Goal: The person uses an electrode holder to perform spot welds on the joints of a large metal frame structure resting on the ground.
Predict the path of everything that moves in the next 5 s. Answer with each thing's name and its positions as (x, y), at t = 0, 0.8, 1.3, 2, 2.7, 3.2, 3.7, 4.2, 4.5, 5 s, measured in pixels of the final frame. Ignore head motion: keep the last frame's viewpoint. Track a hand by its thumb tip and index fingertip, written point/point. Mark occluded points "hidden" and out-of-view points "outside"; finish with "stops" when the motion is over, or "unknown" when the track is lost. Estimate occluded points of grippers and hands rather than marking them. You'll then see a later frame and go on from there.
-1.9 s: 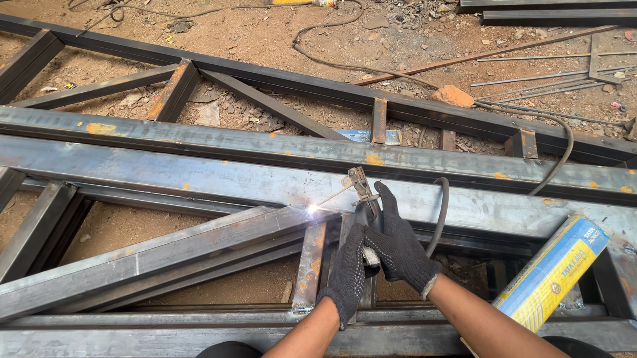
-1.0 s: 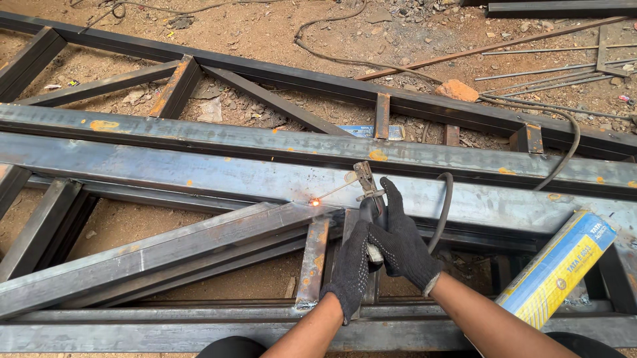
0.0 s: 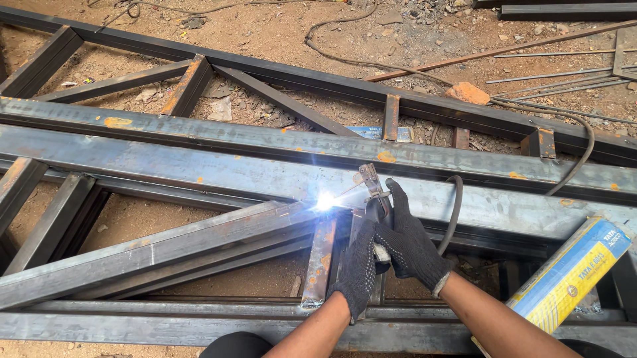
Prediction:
electrode holder with welding rod: (379, 205) (379, 206) (377, 206) (379, 206) (378, 203) (381, 205) (393, 202) (394, 201) (395, 202) (401, 198)
left hand: (367, 226)/(382, 228) (368, 226)/(384, 233) (367, 225)/(384, 232) (368, 225)/(385, 232) (370, 223)/(384, 234) (372, 223)/(389, 230) (382, 222)/(399, 220) (381, 226)/(397, 229) (384, 216)/(404, 216) (386, 216)/(405, 216)
right hand: (371, 227)/(392, 179) (372, 227)/(394, 183) (368, 227)/(391, 183) (371, 227)/(393, 179) (367, 229)/(391, 181) (373, 227)/(394, 179) (377, 227)/(405, 178) (377, 226)/(399, 171) (383, 225)/(406, 179) (387, 223)/(419, 174)

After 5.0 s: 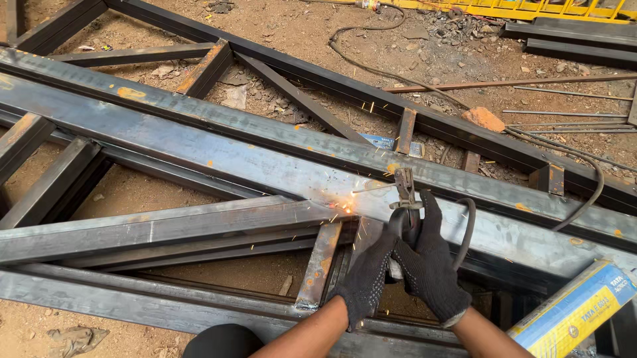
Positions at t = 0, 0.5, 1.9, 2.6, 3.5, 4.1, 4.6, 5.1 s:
electrode holder with welding rod: (407, 213) (400, 216) (399, 217) (401, 217) (398, 217) (399, 217) (396, 218) (413, 239)
left hand: (390, 229)/(407, 232) (385, 233)/(400, 232) (386, 236)/(401, 236) (386, 235)/(402, 235) (380, 240)/(397, 242) (385, 237)/(400, 237) (383, 237)/(398, 239) (394, 241)/(406, 256)
right hand: (390, 236)/(429, 191) (386, 242)/(416, 197) (385, 241)/(413, 197) (388, 242)/(418, 196) (381, 237)/(411, 194) (384, 238)/(415, 195) (383, 243)/(410, 195) (413, 209)/(396, 222)

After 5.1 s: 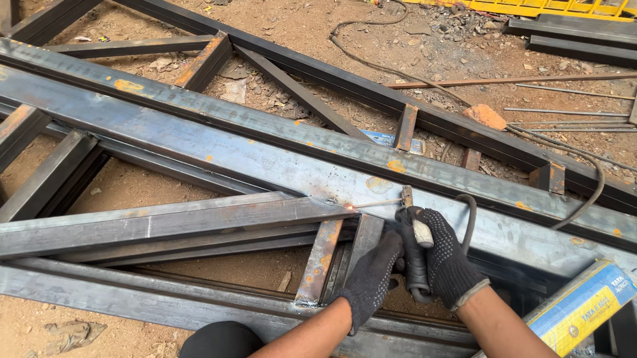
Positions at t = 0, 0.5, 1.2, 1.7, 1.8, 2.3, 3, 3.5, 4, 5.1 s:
electrode holder with welding rod: (413, 237) (401, 214) stops
left hand: (394, 239)/(405, 254) (399, 243)/(412, 247) (396, 243)/(410, 249) (400, 243)/(394, 230) (401, 240)/(407, 235) (401, 243)/(413, 250) (397, 243)/(411, 252) (397, 240)/(403, 240) (399, 242)/(413, 252) (401, 243)/(412, 248)
right hand: (414, 206)/(396, 219) (388, 254)/(414, 186) (386, 254)/(405, 191) (386, 254)/(405, 194) (383, 252)/(406, 196) (392, 250)/(418, 192) (382, 255)/(408, 190) (387, 252)/(406, 194) (386, 254)/(411, 188) (384, 245)/(416, 189)

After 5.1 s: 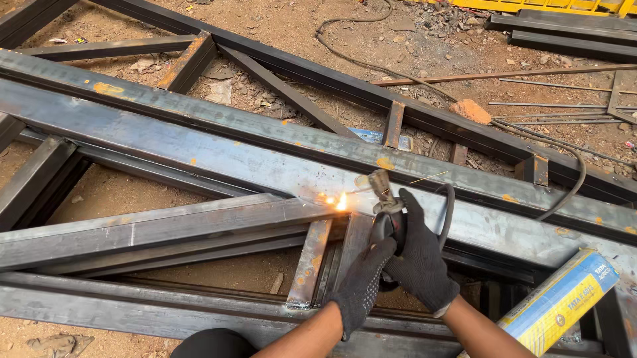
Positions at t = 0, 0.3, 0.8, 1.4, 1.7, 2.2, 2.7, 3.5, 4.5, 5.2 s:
right hand: (374, 243)/(405, 186) (376, 248)/(395, 191) (371, 250)/(395, 196) (376, 251)/(396, 189) (375, 255)/(395, 193) (371, 252)/(393, 195) (373, 251)/(391, 192) stops

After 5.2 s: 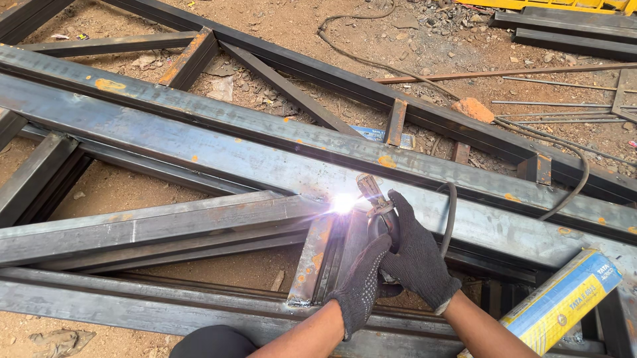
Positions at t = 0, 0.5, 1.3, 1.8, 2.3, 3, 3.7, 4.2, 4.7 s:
right hand: (370, 253)/(391, 190) (377, 252)/(394, 191) (376, 245)/(404, 193) (370, 252)/(390, 189) (368, 244)/(390, 190) (371, 253)/(392, 191) (375, 251)/(396, 187) (371, 251)/(392, 192) (379, 247)/(402, 193)

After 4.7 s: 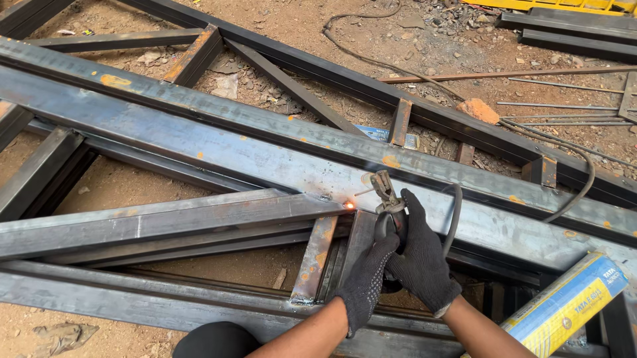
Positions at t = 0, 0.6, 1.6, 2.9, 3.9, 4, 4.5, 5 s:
left hand: (390, 241)/(401, 244) (388, 239)/(401, 246) (388, 240)/(400, 246) (388, 239)/(400, 243) (391, 235)/(404, 242) (387, 238)/(401, 243) (386, 240)/(398, 244) (388, 227)/(398, 231)

